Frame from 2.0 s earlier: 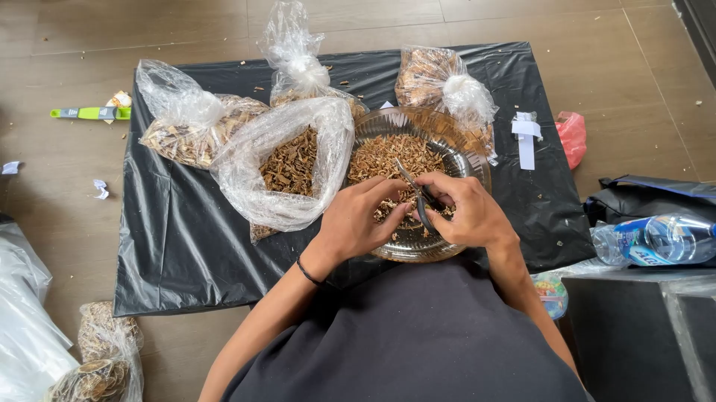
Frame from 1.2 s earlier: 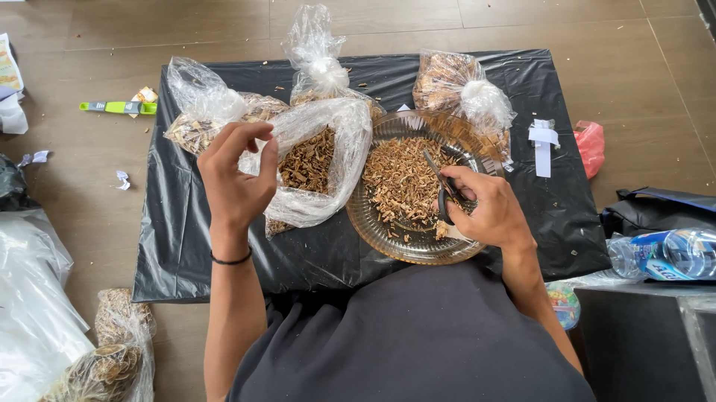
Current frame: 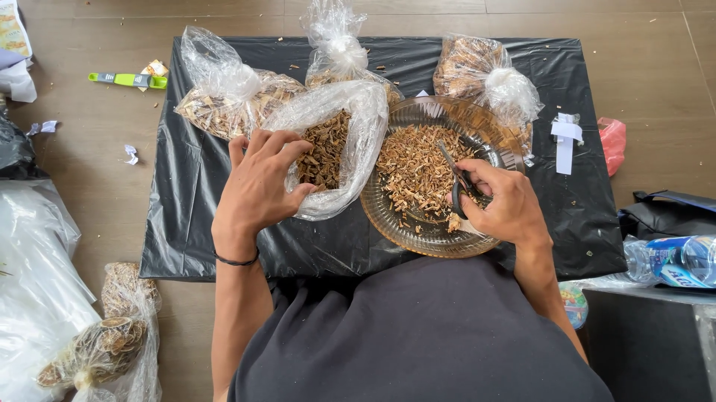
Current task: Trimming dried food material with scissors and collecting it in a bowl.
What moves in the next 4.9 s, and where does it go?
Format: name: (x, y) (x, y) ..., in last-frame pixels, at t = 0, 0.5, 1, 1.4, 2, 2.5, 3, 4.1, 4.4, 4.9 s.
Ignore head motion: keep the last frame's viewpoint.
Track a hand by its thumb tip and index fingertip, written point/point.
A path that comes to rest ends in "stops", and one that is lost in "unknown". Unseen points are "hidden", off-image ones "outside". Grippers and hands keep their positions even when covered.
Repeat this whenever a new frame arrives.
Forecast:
black-handled scissors: (458, 175) (457, 175) (457, 176) (458, 175) (457, 175) (457, 175) (457, 176) (461, 180) (460, 200) (453, 205)
small brown dried food strip: hidden hidden hidden hidden (317, 153) (310, 138) (315, 140) (408, 183) (429, 187) (429, 189)
left hand: (308, 189)/(311, 150) (298, 165)/(297, 158) (299, 159)/(301, 158) (309, 165)/(314, 160) (322, 147)/(322, 151) (307, 141)/(311, 132) (315, 148)/(321, 135) (401, 191)/(409, 178) (430, 200)/(431, 163) (427, 199)/(428, 159)
right hand: (465, 200)/(458, 168) (465, 200)/(459, 170) (466, 200)/(458, 170) (467, 200)/(459, 172) (465, 202)/(459, 172) (465, 202)/(458, 172) (465, 202)/(458, 171) (465, 202)/(461, 173) (453, 229)/(452, 193) (452, 230)/(447, 201)

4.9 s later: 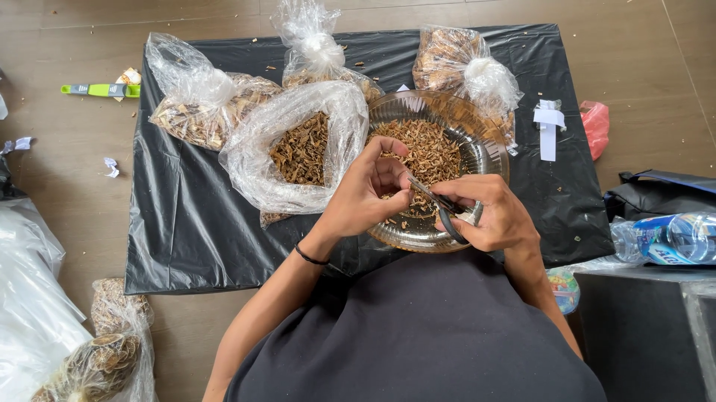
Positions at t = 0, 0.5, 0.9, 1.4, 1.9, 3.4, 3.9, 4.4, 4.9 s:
left hand: (409, 195)/(407, 154) (413, 187)/(407, 177) (409, 180)/(408, 182) (407, 184)/(406, 189) stops
right hand: (435, 224)/(429, 195) (434, 209)/(428, 192) (433, 212)/(428, 194) (432, 212)/(426, 194) (433, 210)/(423, 194) (435, 211)/(424, 192) (432, 215)/(430, 198) (434, 212)/(428, 194) (439, 212)/(427, 192)

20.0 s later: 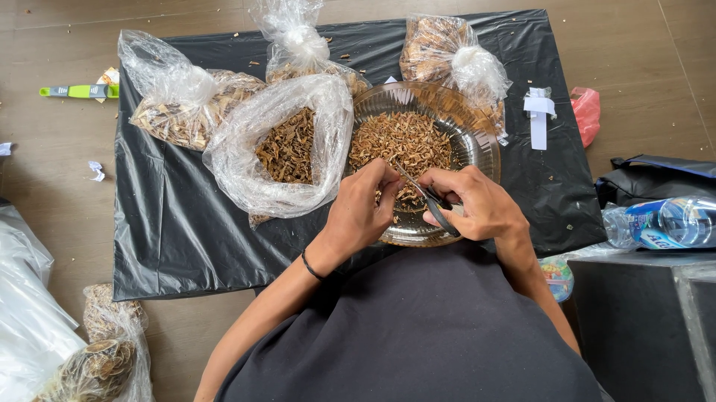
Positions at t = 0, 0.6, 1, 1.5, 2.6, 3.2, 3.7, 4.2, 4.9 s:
left hand: (399, 182)/(397, 185) (399, 182)/(398, 185) (398, 184)/(400, 190) (400, 184)/(400, 191) (399, 182)/(398, 191) (398, 183)/(399, 196) (397, 182)/(400, 193) (396, 182)/(401, 180) (384, 199)/(395, 204)
right hand: (423, 214)/(420, 197) (422, 213)/(423, 197) (424, 216)/(424, 198) (425, 218)/(424, 200) (427, 216)/(426, 202) (426, 220)/(425, 202) (425, 217)/(425, 201) (427, 206)/(428, 191) (440, 200)/(423, 179)

